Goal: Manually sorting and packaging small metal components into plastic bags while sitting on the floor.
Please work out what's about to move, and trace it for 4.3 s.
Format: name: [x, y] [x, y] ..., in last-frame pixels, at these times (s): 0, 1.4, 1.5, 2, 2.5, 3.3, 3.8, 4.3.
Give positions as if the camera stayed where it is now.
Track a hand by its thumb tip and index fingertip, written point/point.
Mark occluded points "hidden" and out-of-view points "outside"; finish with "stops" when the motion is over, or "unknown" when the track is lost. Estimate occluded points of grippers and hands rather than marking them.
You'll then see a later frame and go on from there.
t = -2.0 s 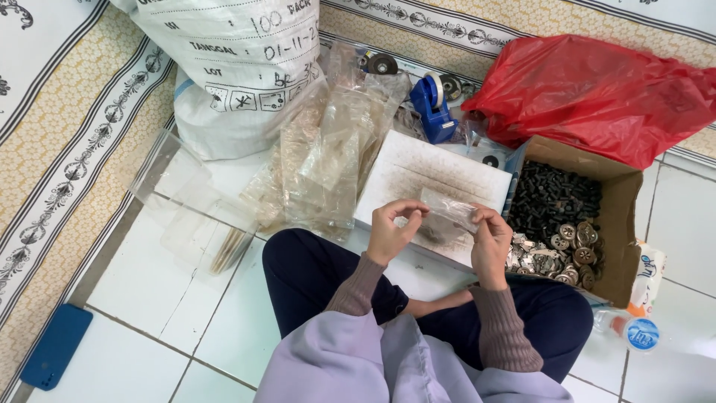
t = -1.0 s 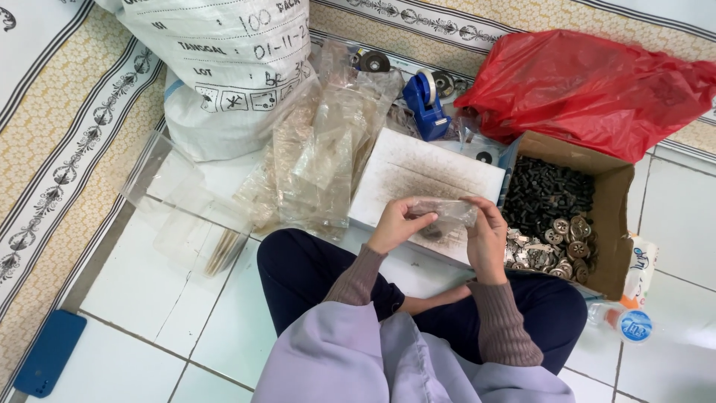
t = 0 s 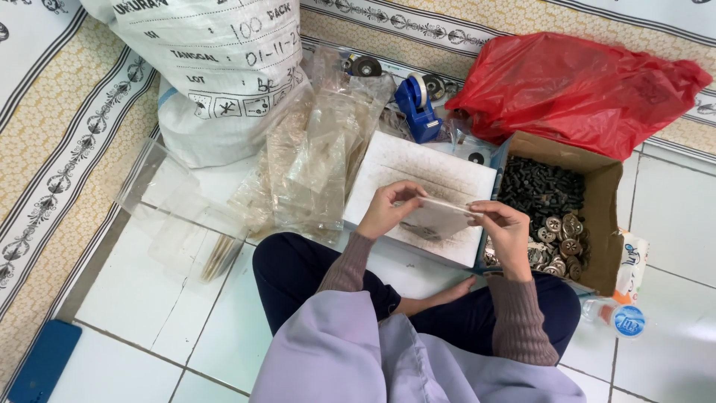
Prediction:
right hand: [472, 211]/[471, 206] [462, 201]/[454, 196] [459, 200]/[452, 194] [457, 204]/[453, 197] [462, 204]/[462, 191] [456, 213]/[450, 205] [453, 208]/[455, 201] [450, 212]/[448, 209]

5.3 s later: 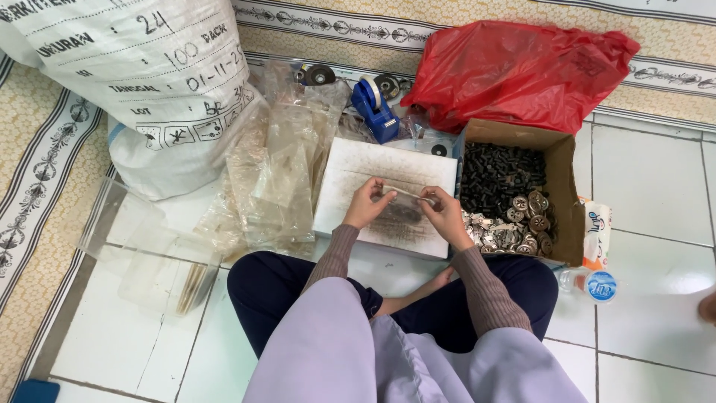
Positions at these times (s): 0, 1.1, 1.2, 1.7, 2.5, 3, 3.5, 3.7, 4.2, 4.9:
small clear plastic bag of metal discs: [401, 209] [405, 218] [405, 218] [400, 222] [407, 223] [395, 212] [385, 202] [383, 201] [398, 201] [396, 203]
left hand: [395, 193]/[387, 188] [406, 194]/[394, 219] [407, 194]/[395, 219] [386, 185]/[392, 204] [403, 200]/[404, 212] [394, 213]/[386, 196] [357, 200]/[343, 179] [368, 207]/[356, 188] [376, 212]/[366, 191] [376, 207]/[364, 188]
right hand: [420, 202]/[420, 197] [431, 201]/[426, 189] [431, 203]/[425, 191] [435, 210]/[416, 208] [423, 211]/[420, 201] [420, 203]/[417, 202] [412, 197]/[429, 190] [392, 202]/[392, 185] [363, 204]/[361, 186] [408, 186]/[414, 165]

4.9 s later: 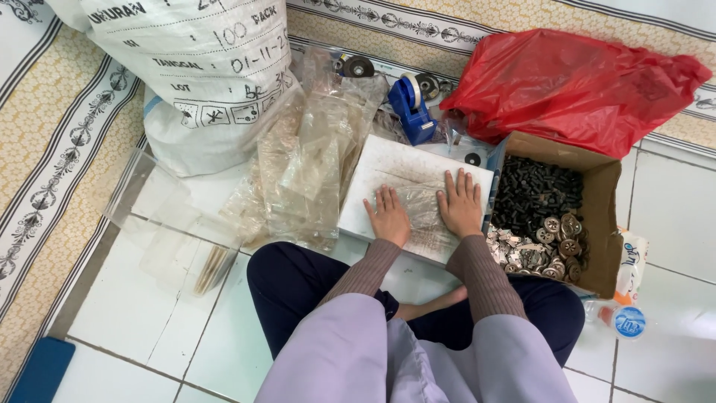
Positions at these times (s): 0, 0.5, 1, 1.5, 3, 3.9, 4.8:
left hand: [402, 210]/[391, 188] [435, 207]/[421, 184] [434, 205]/[419, 182] [402, 213]/[397, 193] [418, 178]/[423, 166] [411, 178]/[413, 171] [414, 186]/[411, 186]
right hand: [437, 192]/[446, 171] [440, 195]/[457, 172] [461, 199]/[479, 181] [456, 207]/[463, 189] [442, 183]/[442, 175] [449, 186]/[447, 180] [454, 186]/[445, 180]

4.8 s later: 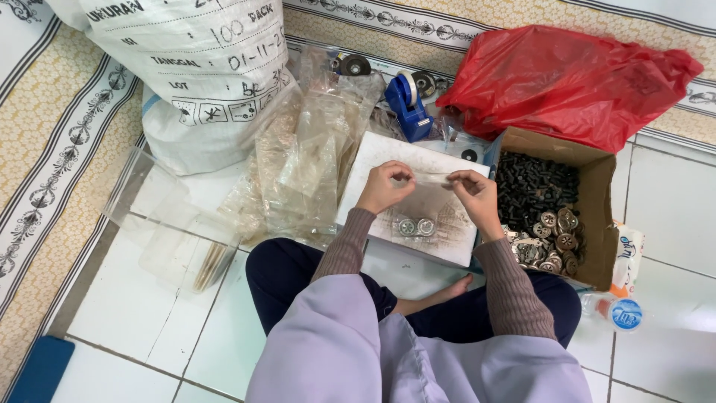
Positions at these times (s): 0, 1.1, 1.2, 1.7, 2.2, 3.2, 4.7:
left hand: [414, 182]/[411, 181] [406, 188]/[414, 180] [410, 188]/[414, 177] [409, 189]/[413, 181] [408, 192]/[410, 182] [410, 195]/[408, 184] [402, 196]/[407, 194]
right hand: [454, 182]/[445, 175] [458, 191]/[448, 187] [452, 193]/[446, 186] [446, 188]/[447, 186] [439, 193]/[438, 186] [435, 197]/[434, 189] [432, 201]/[430, 198]

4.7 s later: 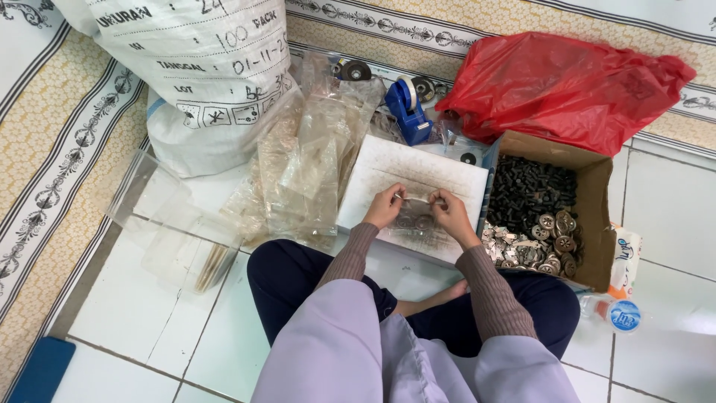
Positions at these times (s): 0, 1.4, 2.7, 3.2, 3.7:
small clear plastic bag of metal discs: [415, 216] [426, 217] [433, 215] stops
left hand: [401, 199]/[406, 197] [424, 191]/[424, 207] [438, 206]/[443, 195] [438, 212]/[448, 194] [422, 206]/[438, 188]
right hand: [431, 204]/[429, 201] [457, 203]/[447, 206] [469, 210]/[466, 178] [471, 206]/[471, 181] [466, 203]/[463, 188]

